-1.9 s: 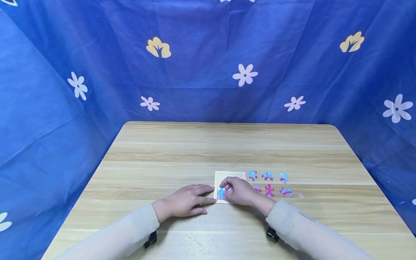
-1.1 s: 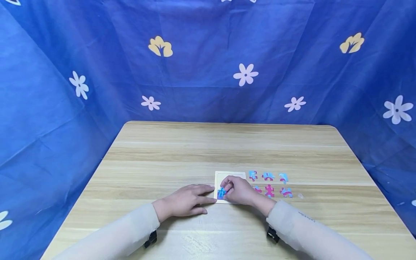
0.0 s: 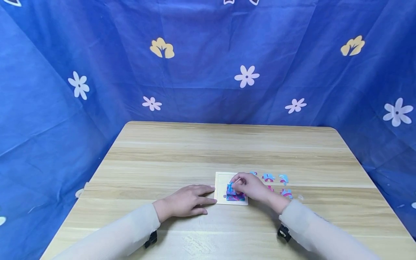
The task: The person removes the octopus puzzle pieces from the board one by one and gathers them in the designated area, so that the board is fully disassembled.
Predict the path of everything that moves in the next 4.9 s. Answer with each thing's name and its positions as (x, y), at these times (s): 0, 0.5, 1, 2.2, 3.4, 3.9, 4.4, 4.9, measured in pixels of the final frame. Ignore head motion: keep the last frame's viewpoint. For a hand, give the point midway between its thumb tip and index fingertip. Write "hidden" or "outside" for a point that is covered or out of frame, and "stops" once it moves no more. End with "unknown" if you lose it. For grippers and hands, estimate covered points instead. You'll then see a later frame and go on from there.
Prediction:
blue and purple corner puzzle piece: (231, 189) (245, 191) (252, 197) (255, 207) stops
right hand: (221, 186) (235, 187) (242, 194) (245, 204) (234, 193) (223, 193) (218, 197) (218, 199)

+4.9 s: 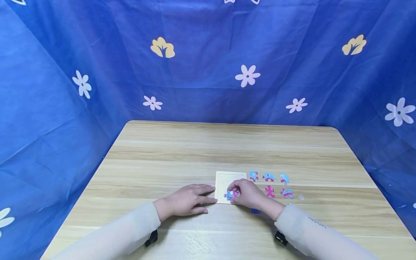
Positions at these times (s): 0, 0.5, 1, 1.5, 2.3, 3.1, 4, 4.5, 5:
blue and pink edge puzzle piece: (231, 195) (231, 195) (230, 195) (231, 194) (246, 191) (262, 198) (270, 210) stops
right hand: (219, 198) (219, 198) (220, 196) (222, 193) (237, 189) (253, 198) (262, 209) (264, 209) (265, 207)

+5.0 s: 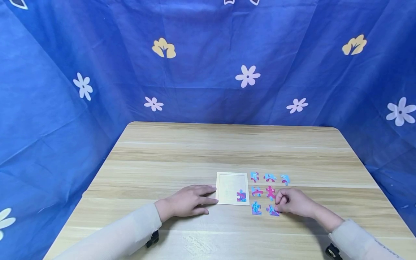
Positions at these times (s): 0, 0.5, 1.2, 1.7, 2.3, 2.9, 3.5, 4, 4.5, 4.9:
pink and blue corner puzzle piece: (241, 196) (241, 196) (241, 196) (241, 196) (241, 196) (242, 196) (241, 196) (241, 195) (251, 191) (261, 194)
right hand: (266, 208) (261, 201) (245, 194) (235, 192) (230, 193) (230, 193) (230, 195) (231, 192) (239, 188) (250, 193)

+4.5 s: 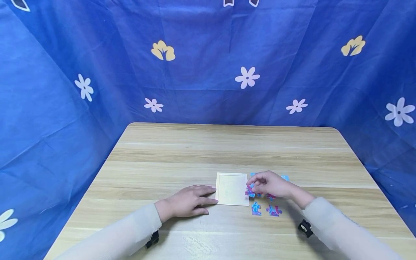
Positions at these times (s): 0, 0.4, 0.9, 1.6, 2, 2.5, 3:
pink and blue corner puzzle piece: (250, 191) (261, 195) (275, 201) (290, 210) (292, 211) (294, 212) hidden
right hand: (239, 189) (250, 193) (263, 200) (278, 208) (281, 210) (282, 209) unknown

